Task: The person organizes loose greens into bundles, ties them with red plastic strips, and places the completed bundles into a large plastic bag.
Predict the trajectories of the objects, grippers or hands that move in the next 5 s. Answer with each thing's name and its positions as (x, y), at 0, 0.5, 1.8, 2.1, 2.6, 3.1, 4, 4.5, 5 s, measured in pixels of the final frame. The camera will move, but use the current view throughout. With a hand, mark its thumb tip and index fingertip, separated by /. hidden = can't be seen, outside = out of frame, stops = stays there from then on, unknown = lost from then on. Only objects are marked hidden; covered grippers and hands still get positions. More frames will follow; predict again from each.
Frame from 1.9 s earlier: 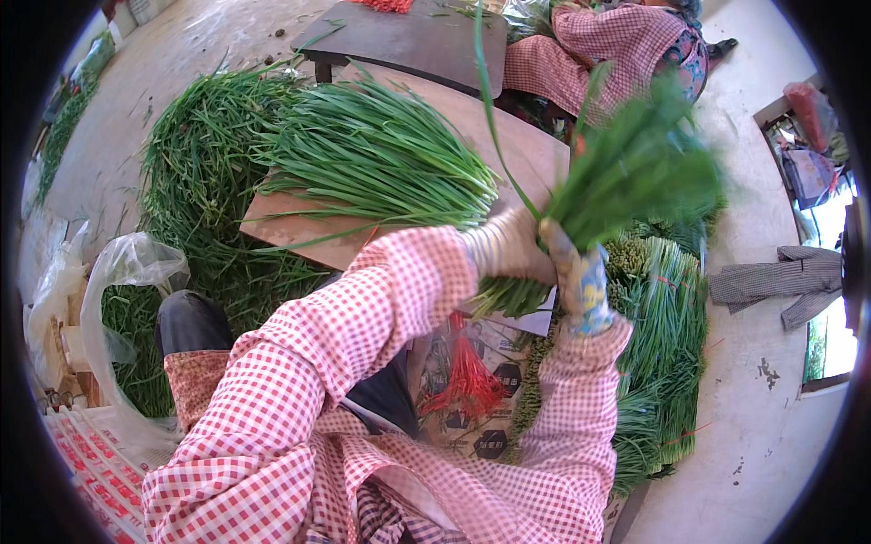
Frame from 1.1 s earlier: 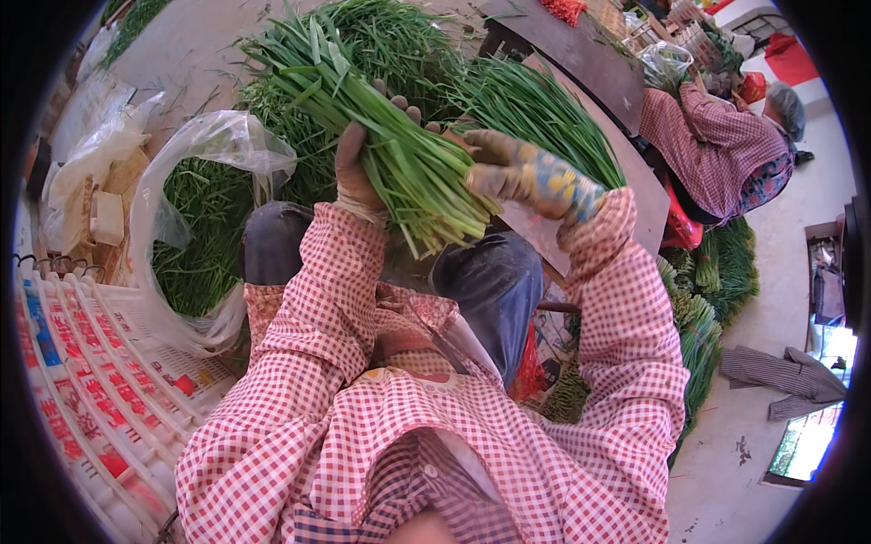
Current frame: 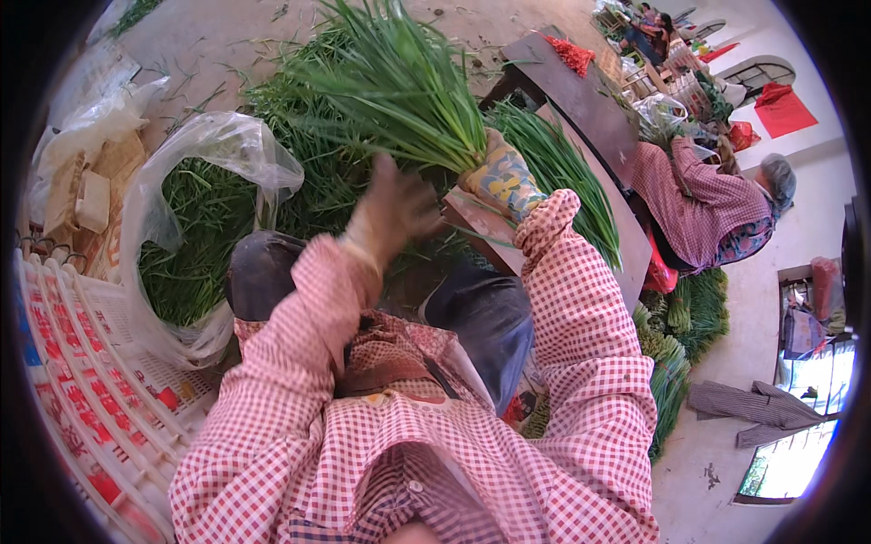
handful of long green chives: (415, 102) (368, 190) (419, 180) (402, 176) (424, 130) (429, 242) (549, 184) (548, 204) hidden
large bundle of green chives: (561, 170) (561, 170) (561, 170) (561, 170) (561, 170) (561, 170) (561, 170) (569, 198) (562, 193)
left hand: (380, 150)/(412, 168) (399, 192)/(414, 193) (462, 248)/(450, 245) (444, 215)/(428, 219) (385, 317)/(396, 267) (378, 205)/(426, 186) (582, 263)/(630, 228) (550, 266)/(590, 228) (552, 265)/(592, 219)
right hand: (463, 175)/(481, 137) (430, 249)/(433, 221) (477, 239)/(469, 220) (448, 244)/(448, 237) (467, 174)/(466, 173) (474, 332)/(458, 308) (591, 270)/(587, 264) (578, 274)/(587, 252) (593, 241)/(613, 243)

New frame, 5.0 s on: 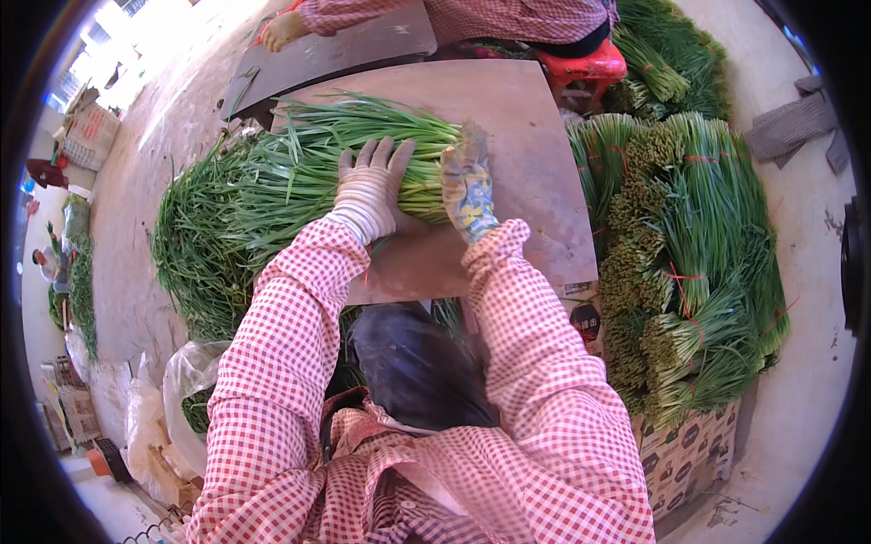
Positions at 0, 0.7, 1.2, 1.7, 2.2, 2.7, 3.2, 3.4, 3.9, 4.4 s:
large bundle of green chives: (347, 163) (317, 174) (286, 184) (243, 209) (287, 199) (336, 186) (331, 194) (309, 184) (286, 179) (293, 181)
red plastic tie strip: (366, 275) (366, 275) (366, 275) (366, 275) (366, 275) (366, 275) (366, 275) (366, 275) (388, 141) (389, 135)
left hand: (416, 231)/(404, 140) (426, 234)/(410, 149) (434, 232)/(405, 147) (431, 220)/(413, 140) (153, 295)/(153, 286) (398, 197)/(403, 131) (383, 223)/(384, 140) (386, 227)/(380, 155) (397, 225)/(388, 151) (393, 222)/(383, 149)
right hand: (436, 153)/(465, 123) (462, 156)/(464, 142) (393, 116)/(412, 116) (427, 221)/(419, 159) (403, 213)/(398, 135) (416, 215)/(415, 139) (412, 218)/(402, 146) (412, 219)/(398, 150) (381, 128)/(396, 117) (395, 111)/(399, 110)

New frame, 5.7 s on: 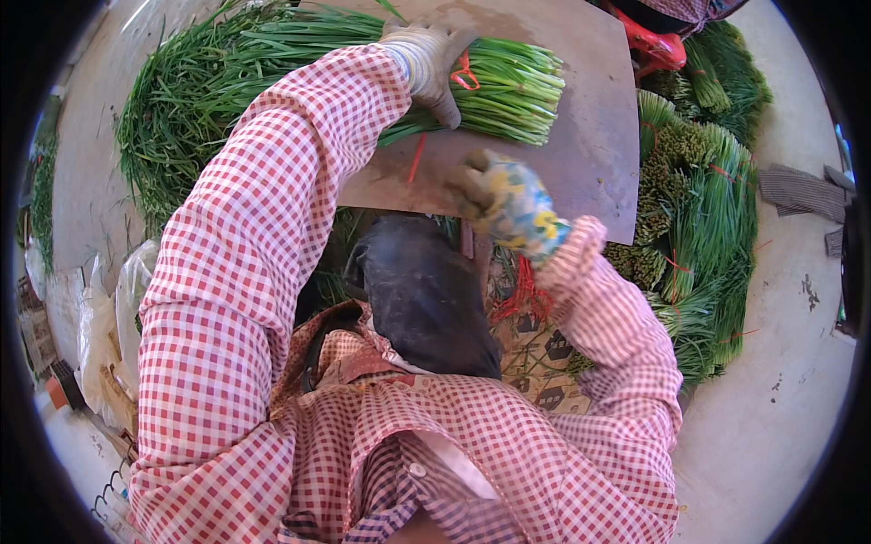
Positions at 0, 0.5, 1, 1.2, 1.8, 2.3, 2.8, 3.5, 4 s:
large bundle of green chives: (374, 68) (374, 66) (382, 63) (376, 63) (376, 61) (364, 69) (368, 64) (350, 85) (411, 85)
red plastic tie strip: (463, 78) (479, 68) (487, 31) (493, 91) (497, 106) (488, 94) (480, 100) (465, 89) (499, 108)
left hand: (445, 117)/(466, 38) (458, 124)/(481, 32) (457, 132)/(467, 42) (463, 128)/(470, 40) (469, 134)/(487, 39) (464, 137)/(474, 40) (466, 140)/(481, 46) (437, 150)/(474, 83) (433, 152)/(481, 65)
right hand: (460, 190)/(448, 164) (433, 158)/(433, 148) (485, 108)/(481, 107) (502, 53)/(501, 54) (496, 56)/(504, 49) (489, 43)/(485, 49) (492, 36)/(491, 49) (516, 68)/(497, 71) (561, 23)/(542, 7)

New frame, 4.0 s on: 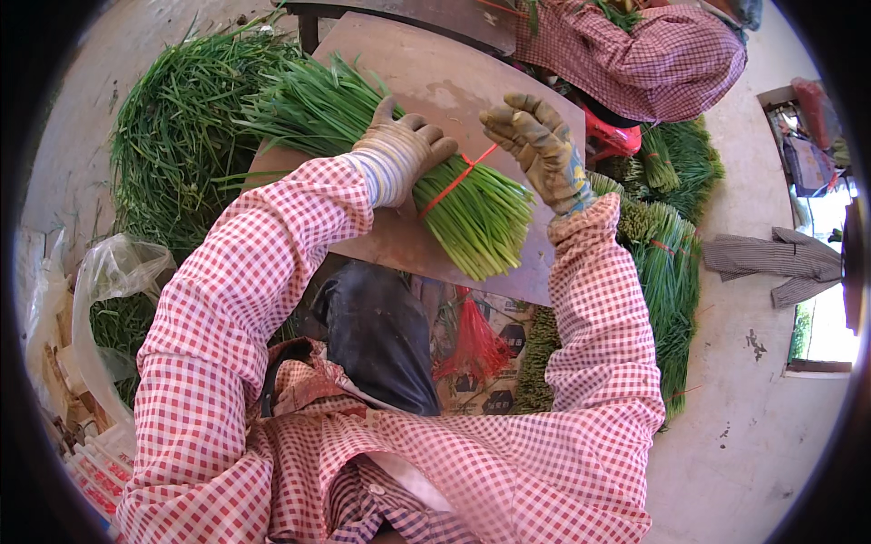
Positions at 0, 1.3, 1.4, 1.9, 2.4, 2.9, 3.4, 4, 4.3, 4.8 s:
large bundle of green chives: (388, 150) (477, 168) (532, 88) (441, 60) (337, 168) (359, 163) (358, 151) (362, 142) (380, 134) (383, 137)
red plastic tie strip: (457, 180) (465, 225) (493, 189) hidden hidden hidden (405, 157) (402, 146) (416, 141) (418, 138)
left hand: (397, 211)/(449, 140) (462, 307)/(421, 199) (481, 287)/(446, 140) (424, 142)/(451, 146) (447, 242)/(441, 208) (403, 217)/(431, 132) (378, 197)/(413, 109) (385, 186)/(414, 107) (391, 169)/(421, 112) (387, 176)/(415, 103)
right hand: (520, 113)/(508, 97) (462, 255)/(480, 187) (489, 228)/(518, 146) (429, 186)/(476, 126) (412, 196)/(414, 137) (446, 189)/(466, 142) (483, 171)/(480, 156) (494, 175)/(501, 160) (416, 195)/(426, 184) (413, 174)/(424, 174)

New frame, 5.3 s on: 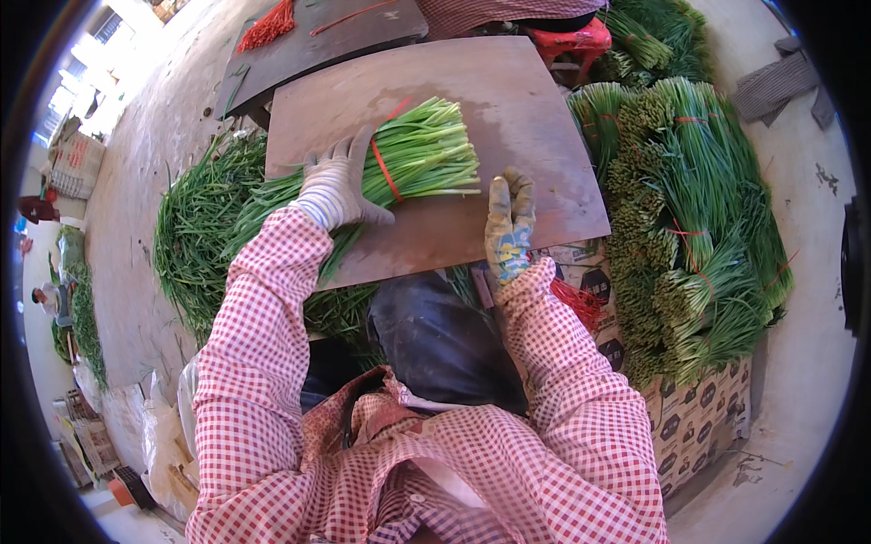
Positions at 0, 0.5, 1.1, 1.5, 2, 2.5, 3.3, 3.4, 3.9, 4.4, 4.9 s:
large bundle of green chives: (347, 174) (353, 202) (353, 226) (348, 236) (349, 226) (342, 230) (349, 219) (349, 221) (384, 205) (619, 128) (749, 319)
red plastic tie strip: (385, 169) (392, 180) (402, 204) (410, 206) (406, 154) hidden hidden hidden (418, 233) (568, 229) (772, 357)
left hand: (382, 219)/(361, 126) (411, 230)/(381, 152) (405, 253)/(376, 167) (422, 259)/(380, 177) (425, 247)/(407, 166) (432, 250)/(411, 166) (418, 223)/(401, 159) (421, 220)/(403, 156) (417, 232)/(406, 161) (645, 114)/(675, 126) (602, 314)/(648, 227)
right hand: (492, 178)/(497, 170) (463, 130)/(469, 105) (433, 246)/(434, 162) (433, 166)/(392, 121) (436, 167)/(414, 143) (427, 183)/(422, 179) (402, 147)/(400, 169) (396, 172)/(400, 194) (426, 280)/(423, 287) (515, 271)/(567, 171) (758, 319)/(749, 296)

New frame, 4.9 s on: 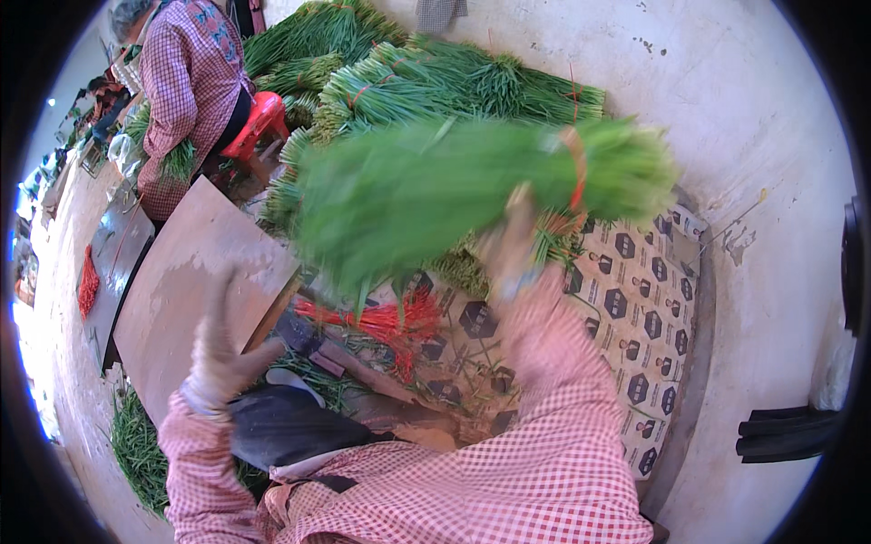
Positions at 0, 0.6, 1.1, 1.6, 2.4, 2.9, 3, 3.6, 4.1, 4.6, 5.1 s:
large bundle of green chives: (476, 184) (508, 173) hidden hidden hidden hidden hidden hidden hidden hidden hidden
red plastic tie strip: hidden hidden hidden (437, 385) (240, 320) (205, 330) (213, 339) hidden hidden hidden hidden
left hand: (268, 349)/(229, 271) (260, 333)/(248, 283) (266, 316)/(261, 263) (271, 304)/(265, 253) (217, 353)/(195, 331) outside outside outside outside outside outside
right hand: (502, 167)/(485, 159) (426, 401)/(428, 395) (432, 391)/(433, 386) (440, 390)/(444, 389) (229, 293)/(227, 297) (179, 302)/(164, 289) (190, 350)/(174, 321) (138, 473)/(124, 463) outside outside outside

